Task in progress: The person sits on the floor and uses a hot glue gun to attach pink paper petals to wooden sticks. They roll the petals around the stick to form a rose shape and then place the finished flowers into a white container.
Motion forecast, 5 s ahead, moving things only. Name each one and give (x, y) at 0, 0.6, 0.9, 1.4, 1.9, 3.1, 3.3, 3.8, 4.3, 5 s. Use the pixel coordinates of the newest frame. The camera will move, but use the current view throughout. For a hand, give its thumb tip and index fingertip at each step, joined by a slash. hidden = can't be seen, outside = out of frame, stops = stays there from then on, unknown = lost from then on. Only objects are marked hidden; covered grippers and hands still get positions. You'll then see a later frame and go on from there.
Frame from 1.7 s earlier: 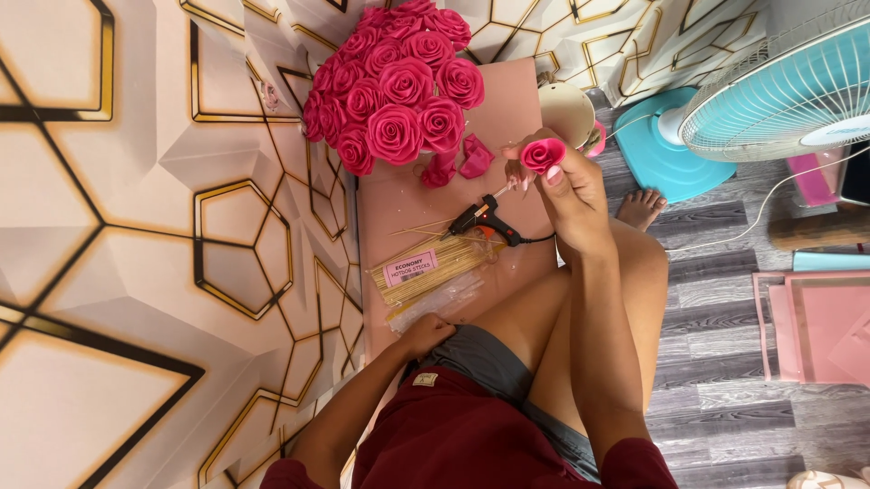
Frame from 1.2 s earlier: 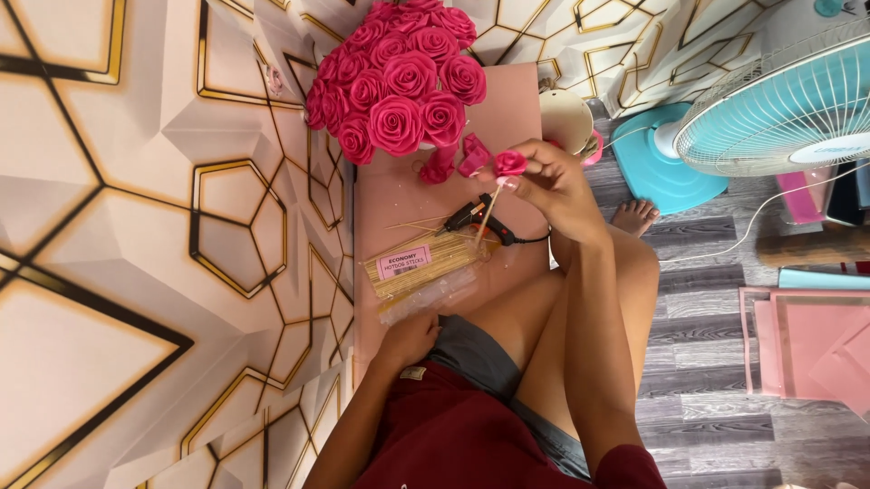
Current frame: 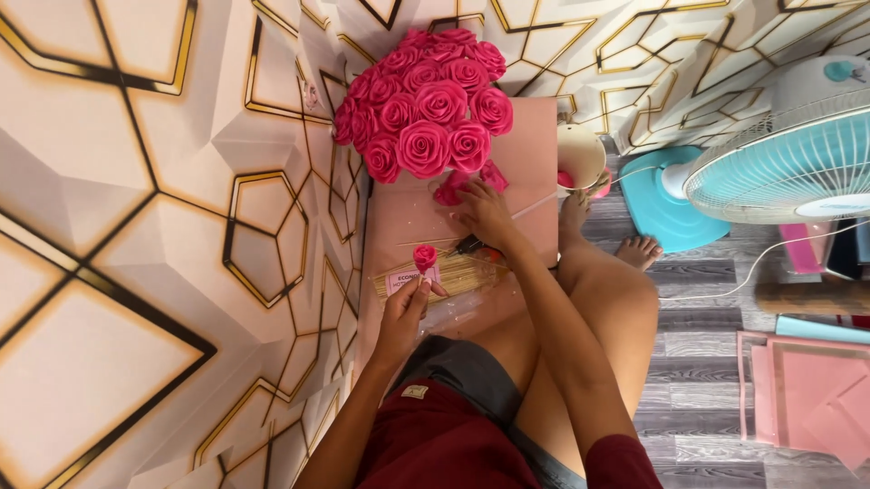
pink rosebud on wooden stick: (424, 259) (446, 267) (449, 266) (442, 254) (432, 215) (468, 202) (460, 197) (460, 203) (400, 191) (457, 199)
curled pink petal: hidden hidden (487, 176) (490, 190) (487, 227) (506, 219) (498, 204) (493, 210) (507, 206) (508, 220)
left hand: (425, 282)/(444, 293) (445, 292)/(464, 304) (450, 289)/(467, 301) (448, 278)/(464, 289) (465, 249)/(462, 232) (496, 247)/(499, 245) (497, 236)/(497, 240) (470, 232)/(480, 249) (424, 221)/(444, 228) (472, 229)/(491, 231)
right hand: (458, 216)/(453, 192) (455, 191)/(456, 175) (466, 192)/(468, 174) (485, 182)/(482, 173) (492, 233)/(508, 210) (512, 220)/(519, 207) (509, 227)/(510, 205) (498, 237)/(501, 230) (530, 200)/(530, 193) (525, 236)/(525, 230)

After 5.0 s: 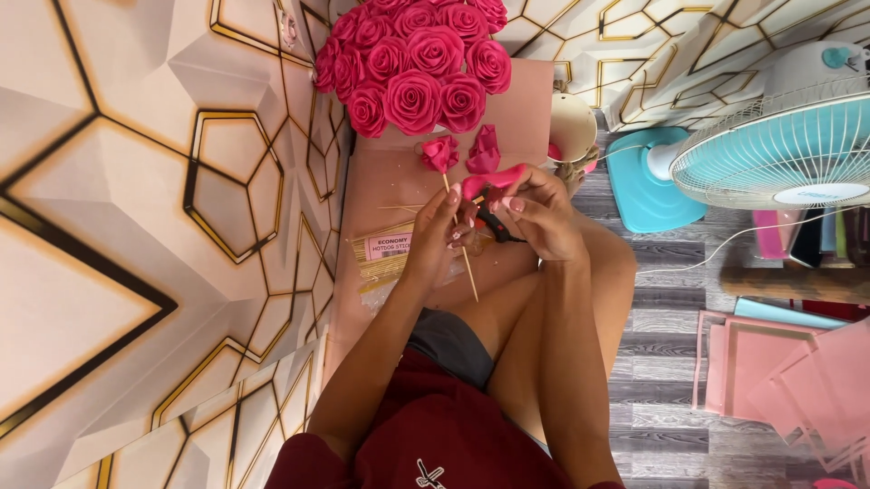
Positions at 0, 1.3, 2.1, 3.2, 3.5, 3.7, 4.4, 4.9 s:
pink rosebud on wooden stick: (440, 158) (421, 152) (410, 144) (415, 154) (413, 155) (413, 159) (345, 160) (325, 174)
curled pink petal: (492, 183) (479, 186) (465, 172) (472, 169) (467, 180) (467, 180) (417, 181) (407, 182)
black and orange hot glue gun: (491, 221) (491, 221) (491, 221) (491, 221) (491, 221) (491, 221) (474, 205) (484, 182)
left hand: (454, 191)/(473, 194) (468, 192)/(465, 196) (462, 191)/(454, 189) (446, 191)/(452, 187) (443, 195)/(450, 199) (454, 203)/(454, 191) (412, 200)/(413, 193) (403, 204)/(406, 198)
right hand: (508, 201)/(508, 194) (474, 201)/(481, 190) (480, 190)/(478, 180) (468, 192)/(474, 180) (466, 190)/(474, 179) (467, 189)/(476, 179) (472, 224)/(500, 208) (478, 200)/(509, 192)

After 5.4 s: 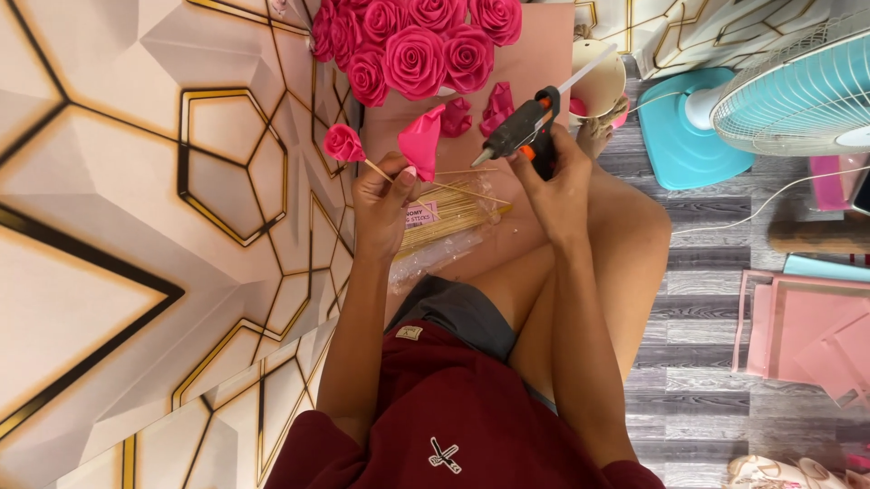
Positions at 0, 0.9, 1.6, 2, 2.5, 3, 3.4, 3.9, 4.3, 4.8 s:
pink rosebud on wooden stick: (345, 145) (359, 148) (347, 145) (337, 139) (357, 132) (440, 140) (440, 139) (425, 139) (419, 136) (415, 140)
curled pink petal: (421, 141) (432, 142) (425, 145) (420, 140) (437, 140) (488, 166) (495, 163) (488, 164) stops
black and orange hot glue gun: (522, 128) (500, 136) (512, 129) (485, 156) stops
left hand: (413, 171)/(420, 158) (419, 169)/(425, 160) (411, 167)/(418, 162) (403, 166)/(411, 161) (414, 168)/(423, 161) (457, 181)/(465, 181) (468, 185)/(472, 175) (463, 172)/(464, 172) (458, 173)/(460, 177) (456, 171)/(456, 177)
right hand: (511, 152)/(527, 139) (497, 159)/(516, 145) (503, 148)/(533, 134) (486, 172)/(509, 160) (502, 143)/(520, 133) (489, 158)/(493, 155) (491, 153)/(495, 153) (483, 156)/(489, 161) (480, 159)/(484, 166) (475, 166)/(479, 173)

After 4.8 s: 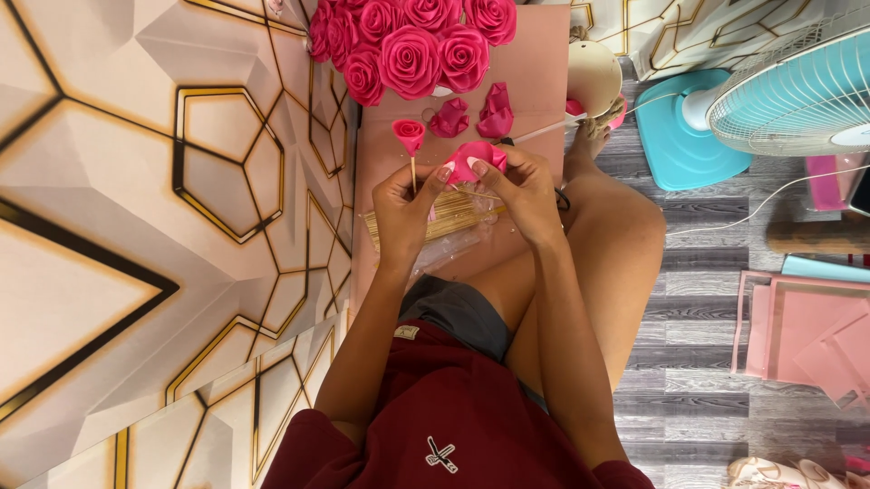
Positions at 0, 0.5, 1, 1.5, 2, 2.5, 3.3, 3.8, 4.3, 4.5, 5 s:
pink rosebud on wooden stick: (409, 137) (411, 140) (428, 139) (405, 131) (405, 131) (395, 132) (398, 133) (371, 136) (397, 159) stops
curled pink petal: (474, 160) (477, 161) (489, 155) (485, 160) (484, 160) (480, 163) (482, 159) (503, 112) (483, 105) stops
left hand: (450, 168)/(450, 174) (451, 168)/(451, 174) (457, 174)/(453, 172) (452, 170)/(448, 167) (451, 170)/(447, 169) (453, 169)/(446, 169) (454, 171)/(449, 173) (415, 162)/(416, 166) (426, 185)/(432, 187) stops
right hand: (469, 163)/(473, 171) (451, 179)/(453, 170) (463, 170)/(466, 164) (459, 176)/(463, 174) (454, 177)/(457, 173) (446, 186)/(451, 181) (447, 186)/(448, 174) (512, 132)/(526, 139) (517, 93)/(508, 79) (506, 119)/(501, 106) (505, 114)/(502, 101)

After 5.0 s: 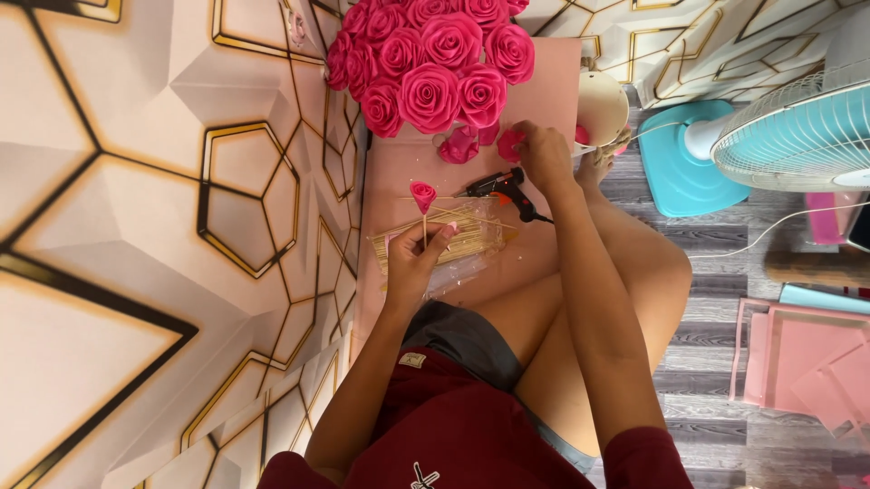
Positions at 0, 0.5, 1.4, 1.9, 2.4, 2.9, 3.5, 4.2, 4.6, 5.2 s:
pink rosebud on wooden stick: (423, 198) (439, 178) (403, 161) (405, 169) (424, 171) (424, 170) (413, 166) (410, 169) (416, 171) (429, 171)
pink petal: (511, 144) (504, 147) (442, 181) (438, 191) (440, 193) (441, 190) (437, 190) (437, 193) (443, 196) (447, 200)
black and orange hot glue gun: (500, 186) (500, 186) (499, 188) (545, 151) (501, 179) (502, 178) (506, 177) (512, 176) (519, 174) (528, 168)
left hand: (454, 225)/(456, 229) (481, 214)/(473, 196) (427, 196)/(439, 203) (429, 201)/(434, 208) (433, 202)/(437, 207) (432, 199)/(436, 209) (429, 196)/(431, 215) (430, 199)/(432, 217) (434, 203)/(434, 221) (438, 208)/(442, 217)
right hand: (519, 146)/(517, 133) (508, 157)/(509, 149) (496, 207)/(528, 191) (536, 178)/(551, 174) (502, 200)/(524, 185) (504, 199)/(528, 179) (508, 200)/(531, 179) (514, 197)/(538, 176) (519, 194)/(546, 173) (525, 188)/(554, 170)

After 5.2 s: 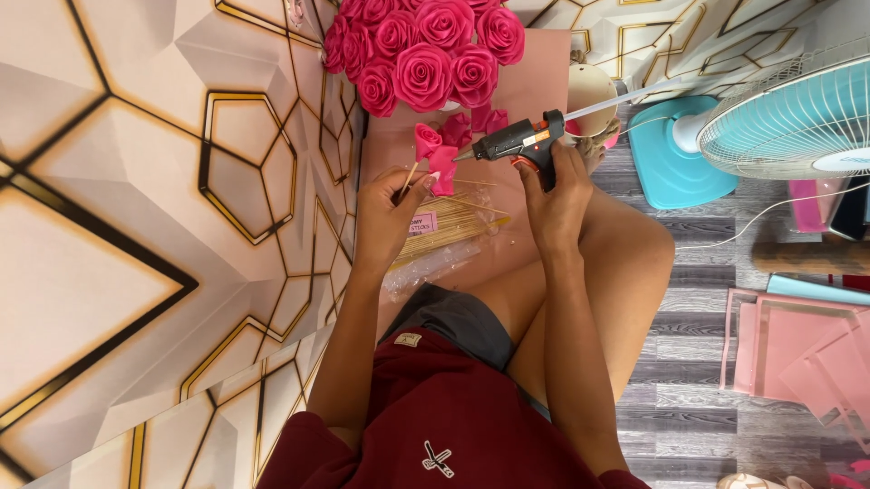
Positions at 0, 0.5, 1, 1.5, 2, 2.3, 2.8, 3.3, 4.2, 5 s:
pink rosebud on wooden stick: (426, 141) (439, 144) (442, 147) (447, 151) (443, 151) (435, 147) (402, 139) (418, 145) (464, 159) (427, 141)
pink petal: (443, 170) (450, 174) (451, 176) (454, 178) (448, 177) (441, 174) (431, 164) (468, 182) (507, 216) (525, 148)
black and orange hot glue gun: (521, 140) (530, 135) (531, 134) (529, 136) (529, 136) (526, 136) (490, 181) (503, 207) stops
left hand: (434, 177)/(438, 187) (442, 183)/(444, 183) (442, 183)/(444, 182) (444, 187)/(448, 186) (438, 185)/(444, 184) (433, 182)/(436, 178) (419, 176)/(426, 177) (450, 188)/(458, 192) (475, 208)/(489, 218) (416, 168)/(458, 180)
right hand: (518, 164)/(546, 145) (521, 158)/(555, 139) (521, 158)/(556, 139) (517, 159)/(549, 140) (522, 160)/(553, 141) (519, 159)/(550, 142) (484, 194)/(506, 192) (473, 184)/(468, 173) (507, 208)/(493, 201) (535, 162)/(535, 151)

